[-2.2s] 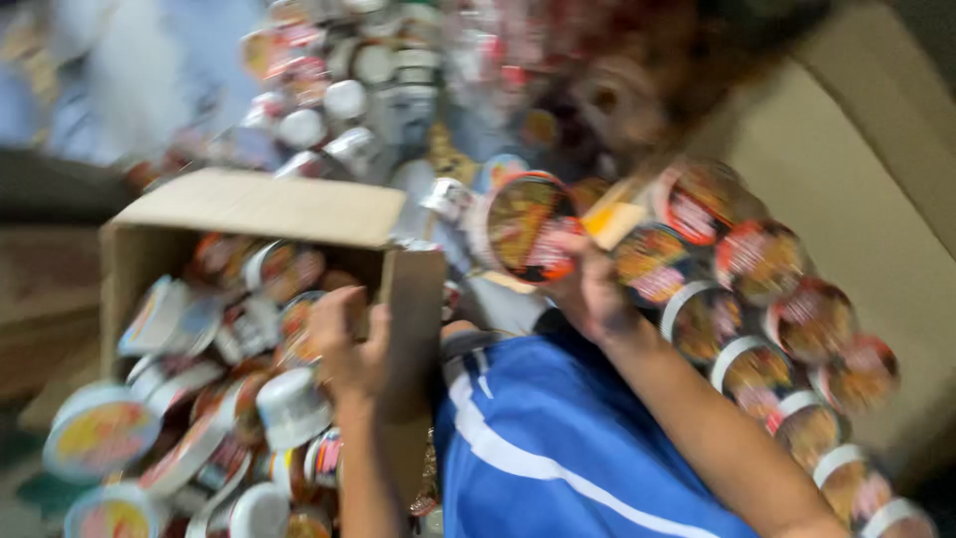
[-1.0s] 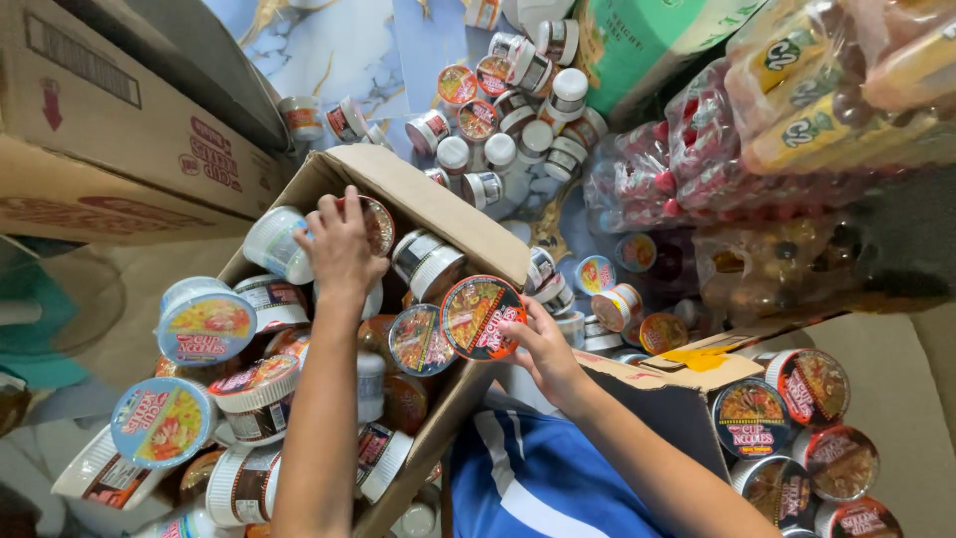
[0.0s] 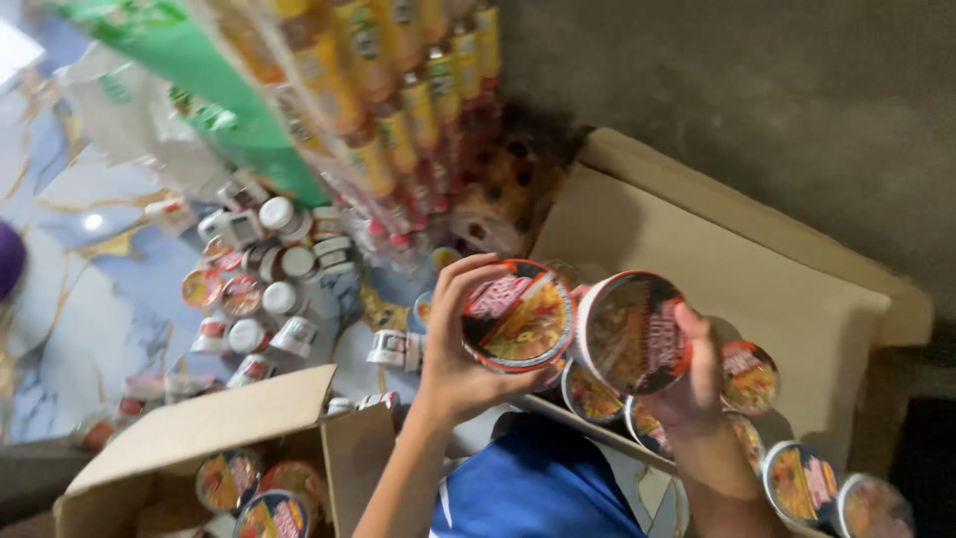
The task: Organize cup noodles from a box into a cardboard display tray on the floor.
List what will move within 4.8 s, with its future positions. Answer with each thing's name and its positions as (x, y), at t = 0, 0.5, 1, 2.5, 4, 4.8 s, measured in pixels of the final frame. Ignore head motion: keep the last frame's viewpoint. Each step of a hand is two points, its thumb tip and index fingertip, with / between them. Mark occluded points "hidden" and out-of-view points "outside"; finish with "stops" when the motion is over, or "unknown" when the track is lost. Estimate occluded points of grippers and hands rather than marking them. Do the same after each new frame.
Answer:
orange-rimmed noodle cup: (635, 333) (871, 413) (947, 455) (910, 449) hidden hidden
orange-rimmed noodle cup: (517, 315) (759, 346) (885, 390) (837, 430) hidden hidden
left hand: (550, 361)/(501, 269) (821, 393)/(817, 285) (951, 424)/outside (888, 421)/(907, 369) (252, 345)/(218, 307) outside
right hand: (688, 308)/(636, 294) outside/(926, 372) outside outside (247, 355)/(207, 320) outside

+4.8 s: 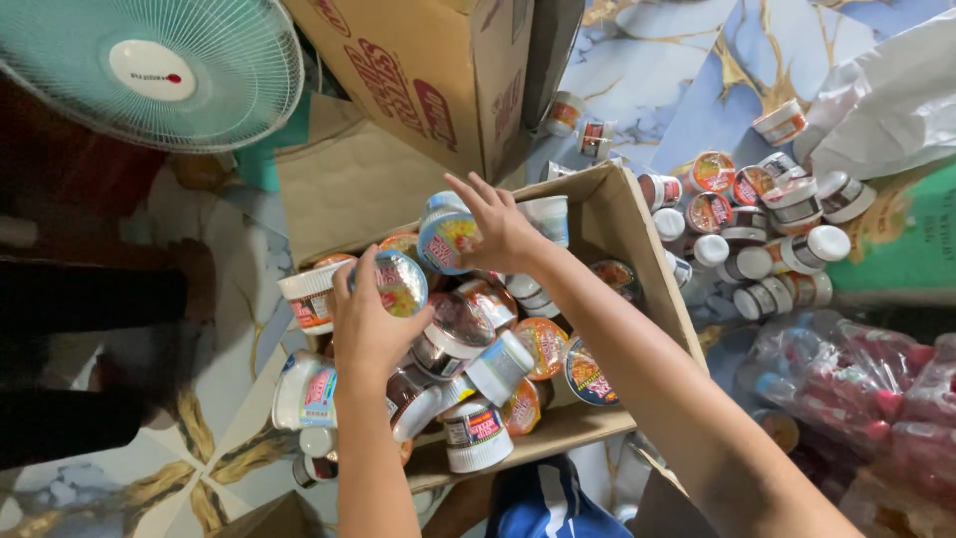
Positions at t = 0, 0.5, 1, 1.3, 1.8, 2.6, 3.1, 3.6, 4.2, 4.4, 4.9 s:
light blue noodle cup: (391, 284) (424, 301) (638, 458) outside outside outside outside outside stops
light blue noodle cup: (450, 239) (501, 277) outside outside outside outside outside outside stops
left hand: (433, 315)/(376, 251) (455, 321)/(394, 260) (579, 449)/(586, 373) outside outside outside outside outside outside outside outside
right hand: (463, 267)/(450, 177) (495, 280)/(512, 223) (708, 491)/(717, 424) outside outside outside outside outside outside outside outside

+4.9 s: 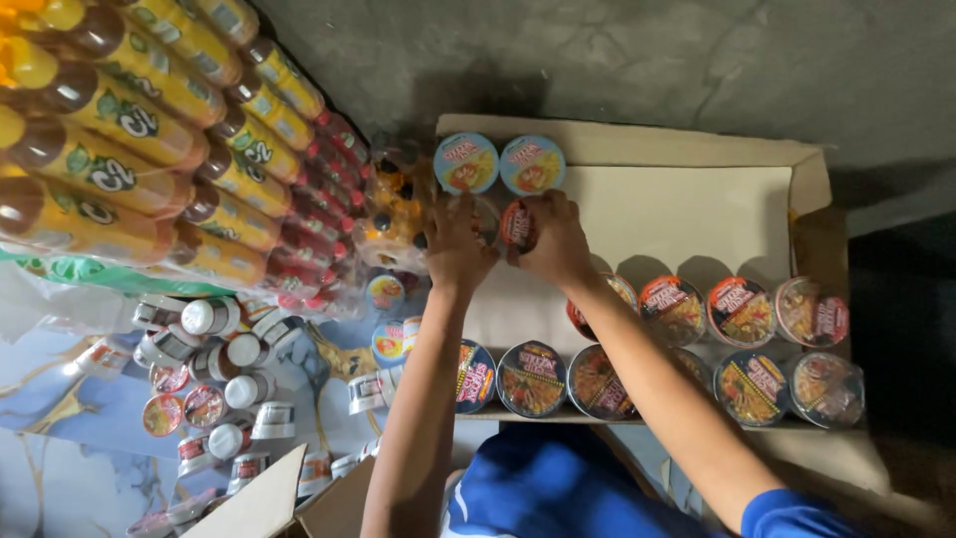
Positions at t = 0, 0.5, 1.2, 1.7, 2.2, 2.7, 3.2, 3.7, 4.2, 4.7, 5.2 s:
orange-rimmed noodle cup: (523, 226) (523, 226) (543, 240) stops
orange-rimmed noodle cup: (602, 305) (602, 305) (602, 305) (602, 305) (602, 305) (602, 305) (593, 308) (597, 303) (599, 246) (608, 243) (621, 241)
dark blue noodle cup: (472, 375) (472, 375) (481, 360) (471, 363) (474, 301) (476, 293) (461, 310) stops
dark blue noodle cup: (532, 378) (532, 378) (538, 371) (528, 369) (525, 303) (528, 300) (532, 312) stops
dark blue noodle cup: (600, 383) (600, 383) (600, 383) (600, 383) (600, 383) (600, 383) (603, 386) (608, 386) (621, 365) (611, 318) (621, 314)
left hand: (498, 247)/(465, 191) (494, 252)/(468, 186) (507, 376)/(472, 321) (484, 402)/(466, 329) (483, 332)/(470, 265) (490, 325)/(471, 263) (593, 423)/(598, 362) (608, 434)/(601, 354) (631, 404)/(618, 335) (624, 355)/(618, 286) (630, 354)/(629, 289)
right hand: (511, 251)/(523, 200) (512, 258)/(524, 197) (529, 402)/(524, 337) (517, 405)/(516, 329) (514, 337)/(520, 264) (523, 335)/(526, 281) (586, 344)/(590, 280) (586, 335)/(602, 275) (591, 275)/(604, 218) (618, 274)/(625, 219) (669, 352)/(677, 282)

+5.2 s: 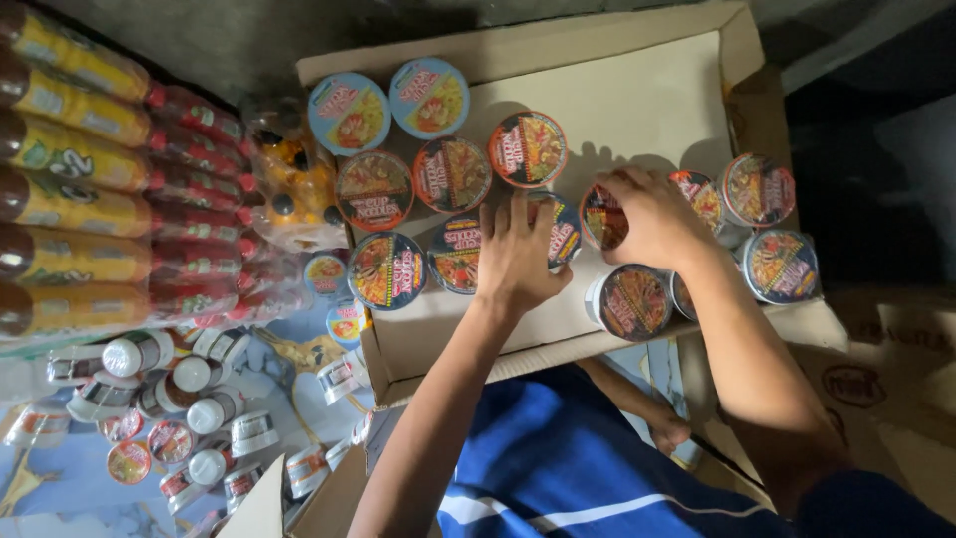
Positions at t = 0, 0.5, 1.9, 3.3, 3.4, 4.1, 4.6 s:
orange-rimmed noodle cup: (757, 190) (757, 190) (757, 190) (757, 190) (757, 190) (779, 166) (772, 122)
orange-rimmed noodle cup: (693, 199) (693, 199) (641, 229) (687, 91) (685, 95) (763, 120) (763, 120)
orange-rimmed noodle cup: (606, 215) (606, 145) (635, 142) stops
dark blue noodle cup: (548, 230) (560, 246) stops
left hand: (567, 270)/(549, 202) (570, 218)/(547, 149) (620, 173)/(628, 145) (582, 213)/(586, 152) (582, 211)/(585, 150) (659, 364)/(685, 279) (685, 237)/(704, 168)
right hand: (607, 255)/(599, 178) (596, 186)/(601, 108) (618, 267)/(665, 179) (657, 145)/(690, 74) (654, 146)/(686, 77) (740, 203)/(792, 146) (719, 157)/(759, 97)

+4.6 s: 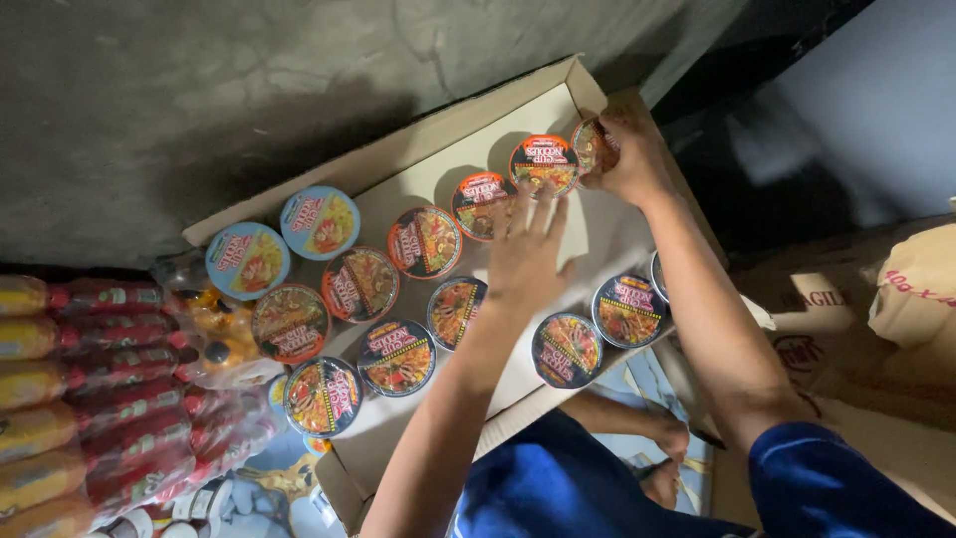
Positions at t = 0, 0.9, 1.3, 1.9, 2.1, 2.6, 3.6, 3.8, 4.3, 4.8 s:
orange-rimmed noodle cup: (595, 148) (613, 131) stops
dark blue noodle cup: (568, 348) (568, 348) (573, 338) (573, 331) (561, 284) (552, 264) (536, 275) (536, 271) (546, 270) (536, 209)
dark blue noodle cup: (629, 309) (629, 309) (629, 309) (618, 303) (612, 266) (609, 224) (588, 220) stops
dark blue noodle cup: (660, 273) (660, 273) (666, 262) (707, 278) (707, 278) (707, 278) (671, 240) (662, 197) (655, 187) (635, 203)
left hand: (573, 261)/(565, 197) (563, 254)/(549, 192) (584, 386)/(577, 299) (619, 354)/(582, 293) (587, 311)/(565, 251) (566, 303)/(559, 246) (569, 303)/(552, 250) (570, 299)/(554, 245) (569, 302)/(558, 246) (539, 308)/(503, 249)
right hand: (583, 178)/(594, 119) (609, 178)/(656, 101) (644, 311)/(645, 231) (617, 336)/(591, 257) (604, 295)/(604, 223) (591, 272)/(617, 209) (658, 276)/(678, 211) (649, 230)/(670, 165) (644, 226)/(672, 149) (540, 275)/(527, 226)

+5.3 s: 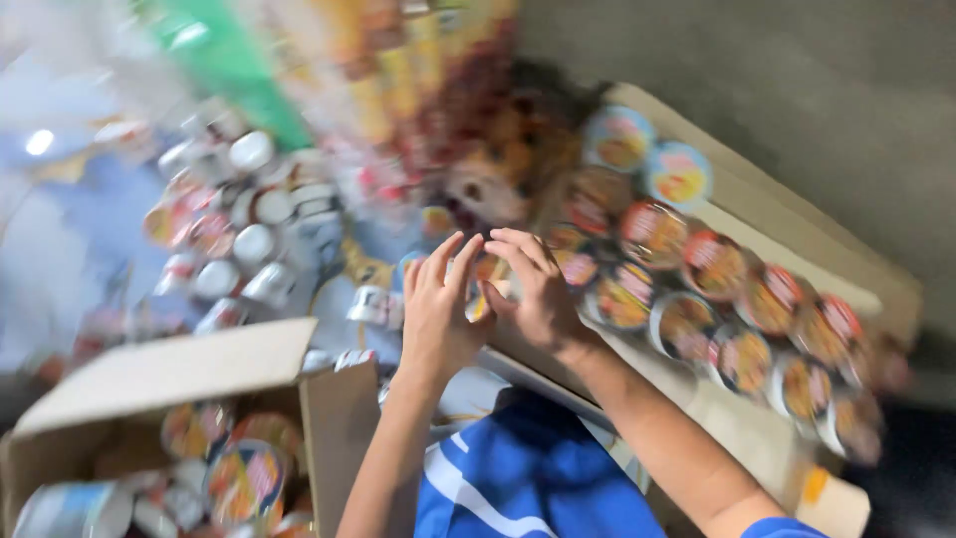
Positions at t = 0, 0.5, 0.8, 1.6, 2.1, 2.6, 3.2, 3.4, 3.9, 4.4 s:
light blue noodle cup: hidden outside outside outside outside outside (42, 333) (202, 250) (560, 203) (721, 176)
light blue noodle cup: hidden outside outside outside outside outside (147, 269) (292, 223) (650, 230) (847, 247)
left hand: (487, 306)/(476, 238) (102, 430)/(24, 418) (17, 509)/outside outside outside outside (128, 348)/(28, 321) (264, 276)/(166, 214) (571, 250)/(536, 138) (728, 215)/(728, 137)
right hand: (488, 284)/(489, 244) (133, 437)/(94, 396) (13, 488)/outside outside outside outside (200, 319)/(202, 215) (313, 289)/(341, 174) (611, 268)/(686, 195) (800, 264)/(886, 247)

